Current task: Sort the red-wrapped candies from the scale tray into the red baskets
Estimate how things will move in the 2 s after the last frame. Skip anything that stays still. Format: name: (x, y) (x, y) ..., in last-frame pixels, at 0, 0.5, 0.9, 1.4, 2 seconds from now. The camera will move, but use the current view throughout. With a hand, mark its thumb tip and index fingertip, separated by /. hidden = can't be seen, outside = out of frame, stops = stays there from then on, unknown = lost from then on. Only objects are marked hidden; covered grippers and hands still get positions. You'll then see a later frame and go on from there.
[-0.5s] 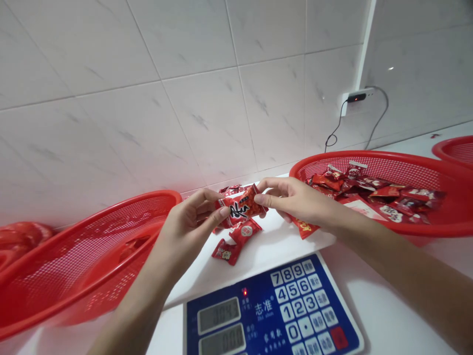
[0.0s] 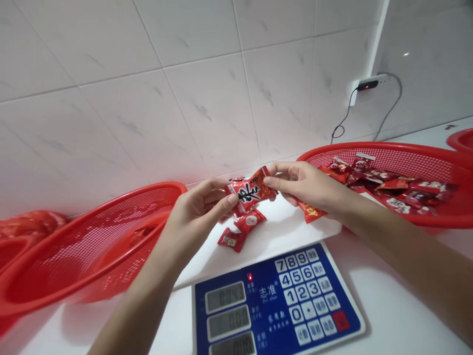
red candy with black and white lettering: (249, 192) (265, 204) stops
orange-red candy with yellow lettering: (311, 211) (305, 214) (310, 192) (268, 203) (253, 196)
left hand: (243, 196)/(239, 196) (240, 192)/(236, 188) (246, 194)/(244, 190) (272, 207)/(270, 216) (247, 194)/(252, 208)
right hand: (257, 182)/(262, 186) (264, 186)/(265, 178) (281, 157)/(278, 148) (251, 167)/(251, 177) (257, 194)/(257, 181)

